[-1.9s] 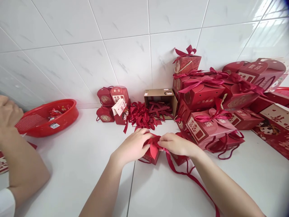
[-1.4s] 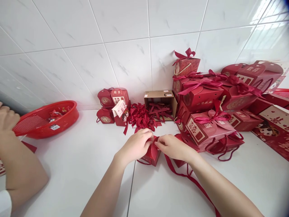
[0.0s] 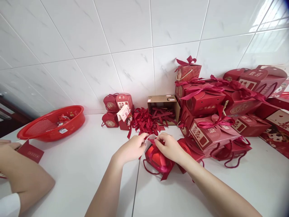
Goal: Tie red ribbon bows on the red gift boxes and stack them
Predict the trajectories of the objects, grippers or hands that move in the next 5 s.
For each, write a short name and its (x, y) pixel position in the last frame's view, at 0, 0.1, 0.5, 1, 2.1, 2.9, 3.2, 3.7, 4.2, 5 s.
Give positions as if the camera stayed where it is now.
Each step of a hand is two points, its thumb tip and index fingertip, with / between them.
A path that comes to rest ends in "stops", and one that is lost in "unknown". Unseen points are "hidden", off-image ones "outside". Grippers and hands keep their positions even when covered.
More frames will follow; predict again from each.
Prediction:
small red gift box with cord handles: (159, 159) (159, 159) (161, 163) (167, 183) (167, 181) (181, 204) (180, 203) (178, 196) (176, 199) (176, 199)
red satin ribbon: (165, 166) (165, 166) (167, 169) (175, 184) (171, 176) (176, 197) (176, 194) (177, 190) (177, 189) (176, 192)
right hand: (155, 141)/(159, 147) (156, 141)/(159, 148) (155, 144)/(155, 151) (169, 175)/(162, 176) (207, 188)/(207, 193) (224, 191)/(220, 180) (221, 189)/(221, 178) (211, 190)/(208, 189) (221, 201)/(217, 200) (213, 193)/(205, 194)

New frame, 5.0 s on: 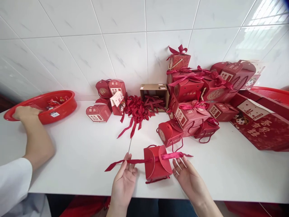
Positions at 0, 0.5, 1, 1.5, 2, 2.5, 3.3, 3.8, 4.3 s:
red satin ribbon: (157, 159) (156, 159) (156, 158) (156, 158) (156, 151) (153, 136) (153, 143) (156, 157) (155, 159)
left hand: (128, 162)/(127, 154) (113, 161)/(118, 157) (111, 163)/(115, 156) (110, 148)/(108, 145) (143, 134)/(147, 130) (158, 141)/(148, 140) (143, 145)/(143, 137) (120, 168)/(120, 166) (150, 167)/(148, 156)
right hand: (184, 157)/(178, 158) (193, 154)/(195, 156) (200, 153)/(199, 154) (200, 139)/(200, 135) (165, 131)/(166, 141) (160, 142)/(152, 145) (177, 143)/(166, 141) (197, 156)/(194, 155) (159, 172)/(156, 146)

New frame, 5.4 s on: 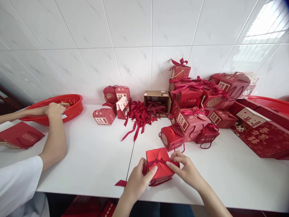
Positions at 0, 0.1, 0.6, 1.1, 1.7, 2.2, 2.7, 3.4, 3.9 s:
small red gift box with cord handles: (159, 165) (159, 165) (158, 174) (160, 162) (162, 174) (160, 176) (156, 171) stops
red satin ribbon: (158, 161) (158, 161) (157, 169) (160, 160) (160, 165) (160, 165) (155, 167) stops
left hand: (156, 165)/(151, 170) (156, 166)/(150, 172) (143, 185)/(139, 186) (146, 159)/(151, 162) (155, 174)/(167, 164) (157, 167)/(163, 173) (141, 162)/(143, 170) (141, 158)/(140, 160) (139, 165)/(138, 156)
right hand: (168, 161)/(176, 170) (170, 160)/(180, 169) (180, 169)/(189, 171) (176, 157)/(176, 166) (162, 171)/(163, 173) (164, 173)/(166, 176) (174, 169)/(178, 170) (172, 175)/(174, 177) (173, 167)/(174, 164)

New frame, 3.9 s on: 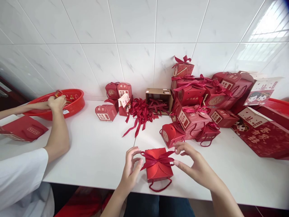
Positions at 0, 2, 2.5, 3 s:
right hand: (173, 162)/(174, 159) (193, 68)/(194, 65) (202, 57)/(201, 59) (198, 143)/(198, 132)

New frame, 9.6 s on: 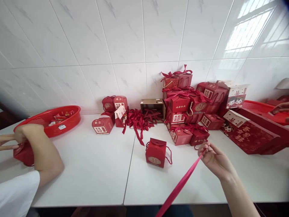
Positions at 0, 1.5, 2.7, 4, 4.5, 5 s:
small red gift box with gold emblem: (156, 153) (158, 163) (159, 163) (156, 171) (158, 171) (160, 169)
red satin ribbon: (182, 184) (185, 181) (182, 178) (167, 176) (166, 175) (161, 162)
right hand: (206, 144)/(209, 142) (174, 158)/(177, 155) (162, 151)/(159, 149) (151, 156)/(151, 162) (149, 159)/(149, 165) (180, 155)/(175, 155)

